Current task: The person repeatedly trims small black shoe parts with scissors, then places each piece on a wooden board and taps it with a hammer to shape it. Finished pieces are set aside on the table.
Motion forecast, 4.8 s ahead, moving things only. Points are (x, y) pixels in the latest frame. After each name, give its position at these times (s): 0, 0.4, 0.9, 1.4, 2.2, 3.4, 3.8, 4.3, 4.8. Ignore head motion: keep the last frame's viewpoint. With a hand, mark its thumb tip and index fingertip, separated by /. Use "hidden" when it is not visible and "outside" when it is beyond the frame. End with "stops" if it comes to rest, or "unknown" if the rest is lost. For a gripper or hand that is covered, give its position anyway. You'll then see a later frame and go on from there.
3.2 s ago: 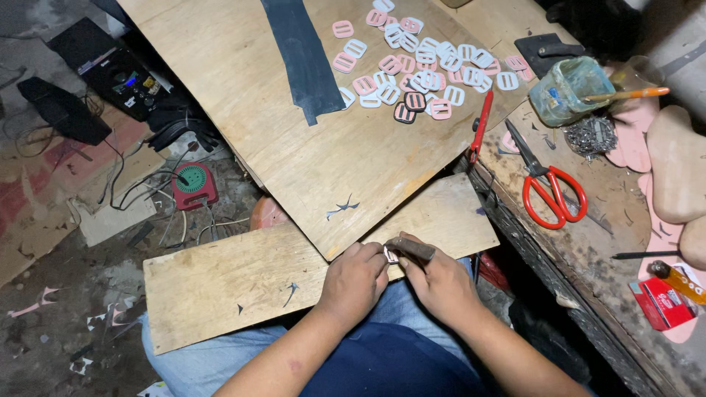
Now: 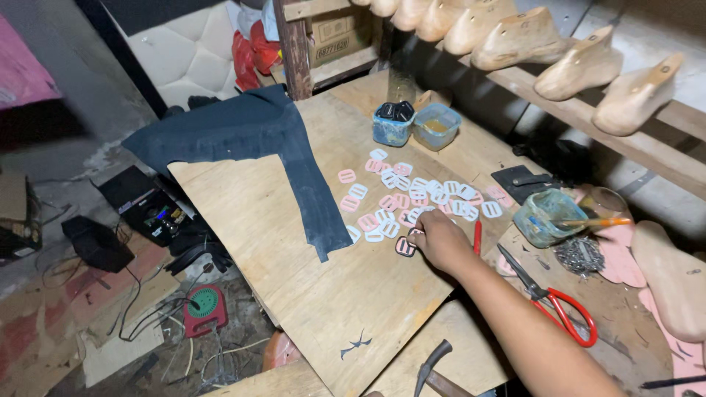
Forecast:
red-handled scissors: (546, 298) (546, 298) (541, 296) outside outside outside outside outside outside
black-covered buckle piece: (416, 235) outside outside (378, 387) (374, 395) outside outside (369, 396) (370, 394)
left hand: (398, 386)/(398, 382) outside/(412, 383) (379, 396)/(379, 382) (368, 372)/(364, 358) (362, 380)/(372, 368) (355, 381)/(361, 383) (354, 381)/(366, 388) (353, 378)/(363, 381) (352, 381)/(362, 383)
right hand: (407, 237)/(419, 226) outside (553, 322)/(569, 297) outside outside outside outside outside outside

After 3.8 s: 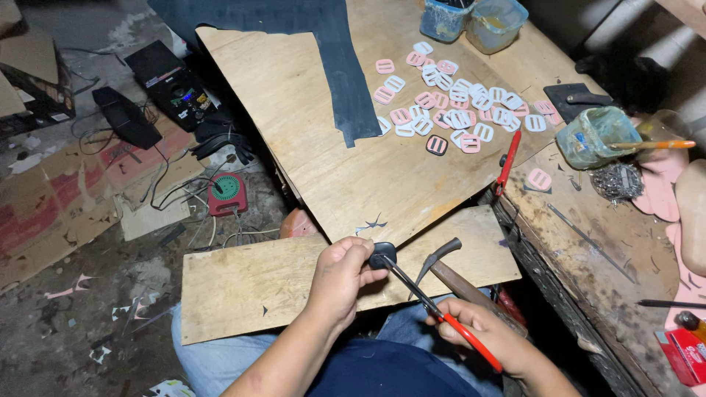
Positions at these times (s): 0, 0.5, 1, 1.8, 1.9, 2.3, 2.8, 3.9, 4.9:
left hand: (368, 243)/(378, 251) (367, 240)/(376, 245) (366, 243)/(376, 245) (369, 244)/(379, 255) (369, 243)/(374, 254) (375, 249)/(375, 244) (367, 244)/(377, 253) (372, 249)/(379, 254) (371, 252)/(372, 233)
right hand: (439, 332)/(430, 326) (443, 329)/(432, 329) (449, 319)/(423, 329) (431, 329)/(436, 337) (430, 332)/(436, 340) (440, 322)/(420, 330) (438, 325)/(428, 333) (431, 325)/(427, 331) (430, 328)/(419, 329)

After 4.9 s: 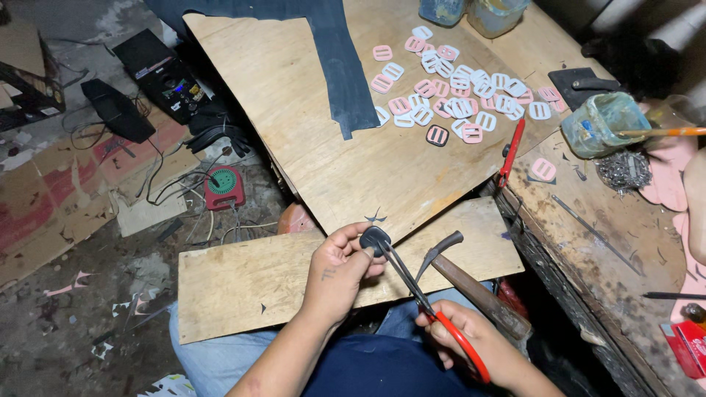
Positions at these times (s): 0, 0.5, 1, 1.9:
left hand: (370, 250)/(371, 230) (359, 238)/(368, 245) (359, 239)/(370, 248) (370, 254)/(371, 245)
right hand: (431, 325)/(420, 326) (429, 331)/(426, 320) (429, 327)/(432, 333) (434, 332)/(445, 308)

